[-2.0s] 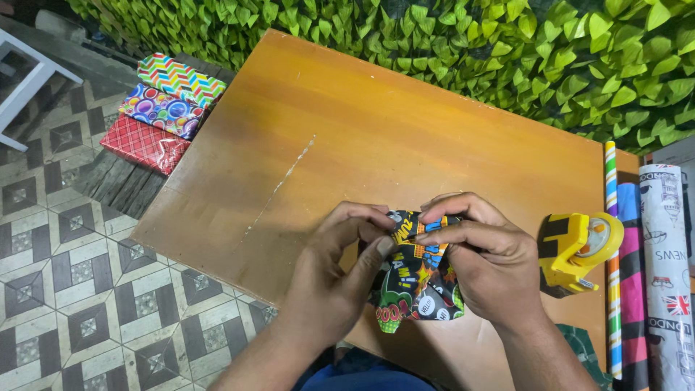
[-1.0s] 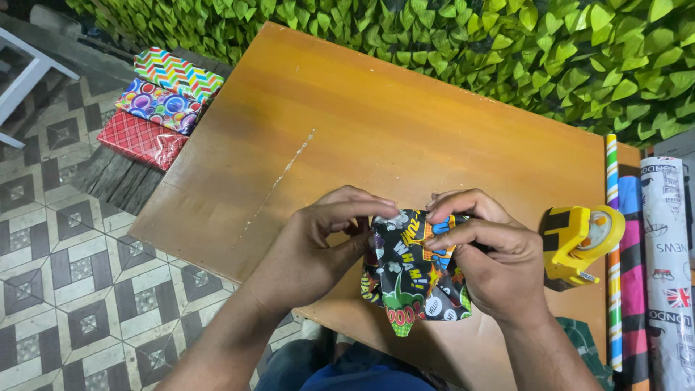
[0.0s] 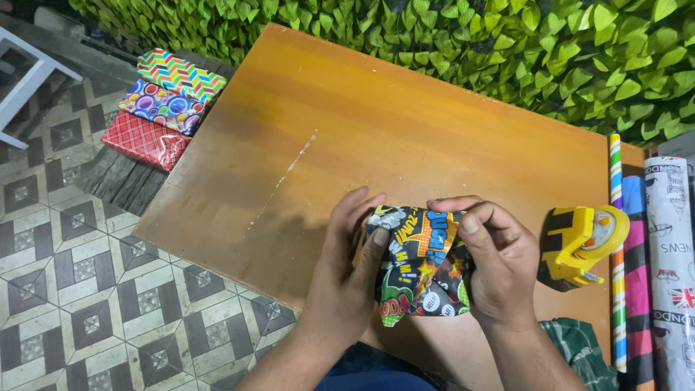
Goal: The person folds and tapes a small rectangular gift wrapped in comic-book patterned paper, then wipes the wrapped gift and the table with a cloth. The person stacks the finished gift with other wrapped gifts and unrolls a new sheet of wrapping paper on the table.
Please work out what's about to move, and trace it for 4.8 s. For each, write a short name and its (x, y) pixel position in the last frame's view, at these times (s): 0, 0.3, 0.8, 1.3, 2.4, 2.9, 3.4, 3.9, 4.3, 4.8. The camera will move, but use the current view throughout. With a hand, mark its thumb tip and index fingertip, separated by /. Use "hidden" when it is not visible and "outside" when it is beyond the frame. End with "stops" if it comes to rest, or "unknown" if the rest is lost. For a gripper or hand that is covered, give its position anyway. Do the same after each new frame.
gift box in comic-patterned paper: (420, 263) (421, 267) (419, 271) (417, 273) (346, 202) (357, 228) stops
left hand: (379, 233)/(367, 192) (386, 238)/(390, 205) (386, 225)/(393, 210) (412, 309)/(401, 222) (288, 194)/(267, 191) (290, 234)/(277, 230) (288, 246)/(278, 233) (292, 250)/(285, 233) (276, 250)/(275, 235) (279, 245)/(279, 237)
right hand: (464, 221)/(457, 233) (457, 212)/(467, 202) (449, 224)/(453, 198) (453, 225)/(452, 203) (446, 253)/(453, 227) (435, 256)/(428, 245) (439, 251)/(436, 238) (328, 273)/(321, 230) (321, 268)/(301, 237) (311, 273)/(300, 243)

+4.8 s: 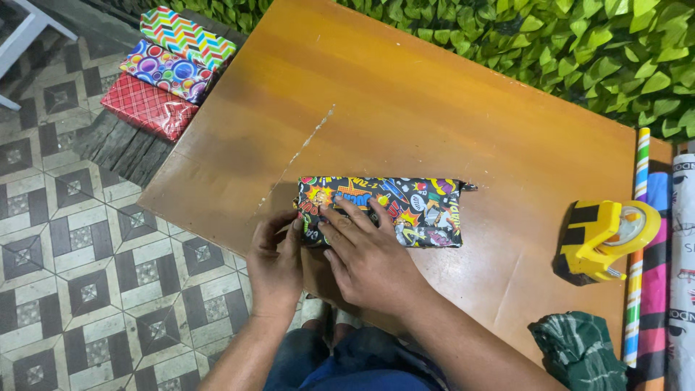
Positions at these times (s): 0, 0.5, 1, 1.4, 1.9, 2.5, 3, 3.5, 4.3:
gift box in comic-patterned paper: (380, 212) (379, 212) (379, 212) (377, 210) (378, 210) (381, 212) (408, 211) (423, 206) (418, 200)
left hand: (298, 223)/(298, 216) (300, 223)/(295, 217) (306, 218)/(295, 216) (305, 222)/(299, 216) (297, 234)/(301, 217) (301, 233)/(304, 218) (332, 238)/(332, 224) (350, 238)/(349, 229) (346, 238)/(344, 225)
right hand: (332, 254)/(322, 222) (324, 240)/(314, 208) (326, 242)/(314, 208) (376, 279)/(371, 248) (641, 291)/(642, 284) (627, 271)/(625, 274) (634, 267)/(625, 276) (610, 289)/(591, 281) (360, 246)/(368, 250)

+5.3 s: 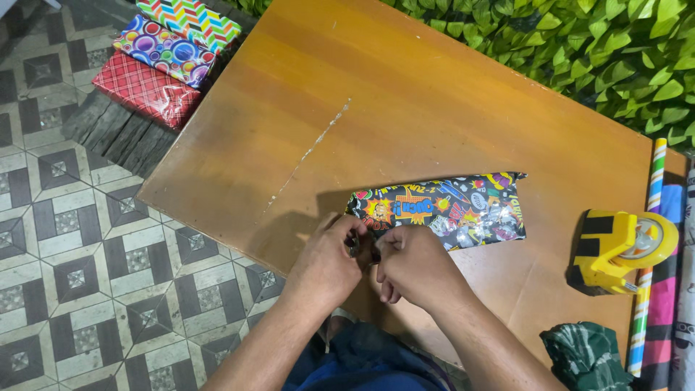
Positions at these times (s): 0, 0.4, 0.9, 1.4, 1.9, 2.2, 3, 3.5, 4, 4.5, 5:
gift box in comic-patterned paper: (437, 213) (436, 214) (436, 215) (438, 215) (436, 215) (436, 214) (440, 216) (446, 215) (418, 209) (425, 209) (396, 208)
left hand: (357, 250)/(359, 234) (367, 244)/(360, 236) (368, 243)/(360, 235) (366, 245)/(362, 237) (363, 244)/(361, 237) (366, 244)/(359, 238) (368, 241)/(362, 238) (353, 249)/(347, 223) (342, 233)/(330, 224) (340, 243)/(304, 193) (382, 242)/(394, 166)
right hand: (380, 247)/(375, 262) (386, 255)/(383, 256) (385, 272)/(384, 270) (381, 256)/(397, 242) (384, 257)/(392, 243) (390, 250)/(405, 251) (400, 292)/(391, 252) (453, 300)/(455, 271) (474, 327)/(484, 305) (513, 275)/(556, 251) (475, 252)/(480, 233)

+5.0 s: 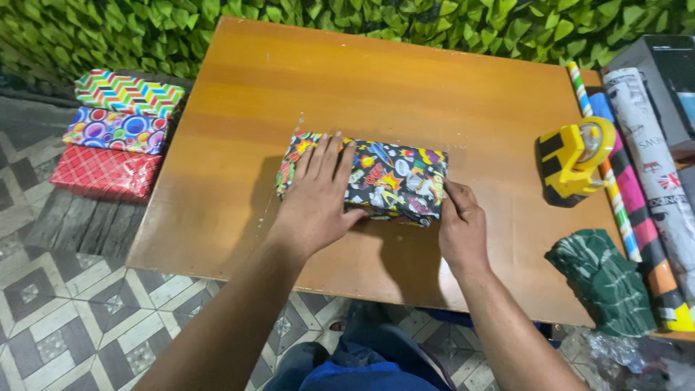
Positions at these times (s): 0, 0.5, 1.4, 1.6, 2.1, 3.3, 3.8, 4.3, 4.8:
gift box in comic-patterned paper: (364, 179) (345, 184) (404, 229) (422, 209) (416, 203) (416, 212) (410, 208) (411, 203) (421, 204)
left hand: (363, 213)/(350, 141) (348, 242)/(286, 177) (387, 205)/(392, 174) (417, 179)/(414, 147) (399, 177)/(387, 155) (403, 184)/(390, 161) (391, 184)/(383, 164) (395, 177)/(388, 157) (406, 178)/(399, 156)
right hand: (441, 192)/(439, 177) (353, 239)/(367, 151) (442, 213)/(429, 193) (451, 188)/(440, 173) (581, 214)/(575, 215) (568, 187)/(559, 186) (565, 190)/(553, 199) (550, 205)/(543, 212) (564, 181)/(557, 177)

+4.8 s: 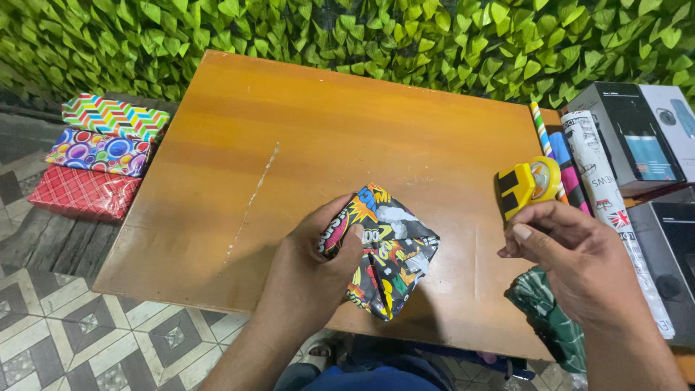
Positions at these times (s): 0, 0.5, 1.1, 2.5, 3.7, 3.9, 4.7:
gift box in comic-patterned paper: (382, 249) (401, 253) (396, 256) (381, 245) (277, 220) stops
left hand: (360, 228)/(359, 202) (378, 233)/(371, 204) (373, 240)/(370, 215) (358, 224)/(349, 206) (189, 290)/(195, 286) (206, 295)/(197, 280) (210, 278)/(182, 243)
right hand: (524, 230)/(518, 225) (423, 242)/(411, 184) (404, 230)/(397, 192) (403, 209)/(413, 168) (352, 270)/(364, 245) (369, 270)/(383, 251) (410, 284)/(425, 259)

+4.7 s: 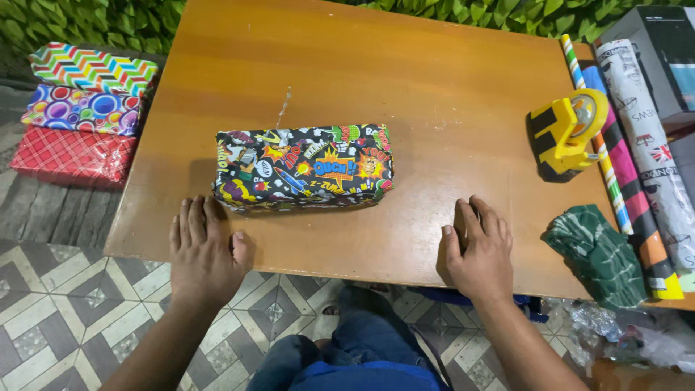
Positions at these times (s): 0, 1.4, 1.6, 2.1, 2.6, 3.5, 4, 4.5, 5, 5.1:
gift box in comic-patterned paper: (303, 168) (335, 185) (335, 184) (346, 185) (344, 184) (344, 186) (327, 167) (332, 166) (330, 165) (335, 160)
dark green checked cloth: (595, 254) (412, 180) (325, 194) (277, 218) (282, 215) (408, 185) (388, 165) (320, 133) (353, 105) (300, 143)
left hand: (238, 234)/(203, 199) (300, 235)/(240, 170) (299, 235)/(251, 176) (302, 238)/(257, 180) (299, 238)/(253, 180) (310, 238)/(256, 178) (295, 227)/(233, 166) (315, 231)/(248, 173) (311, 225)/(250, 171) (311, 224)/(254, 171)
right hand: (448, 229)/(462, 203) (418, 203)/(432, 180) (345, 226)/(347, 190) (305, 252)/(306, 217) (301, 255)/(304, 221) (408, 206)/(421, 182) (395, 187)/(408, 158) (334, 170)/(336, 135) (359, 143)/(363, 113) (320, 193)/(317, 160)

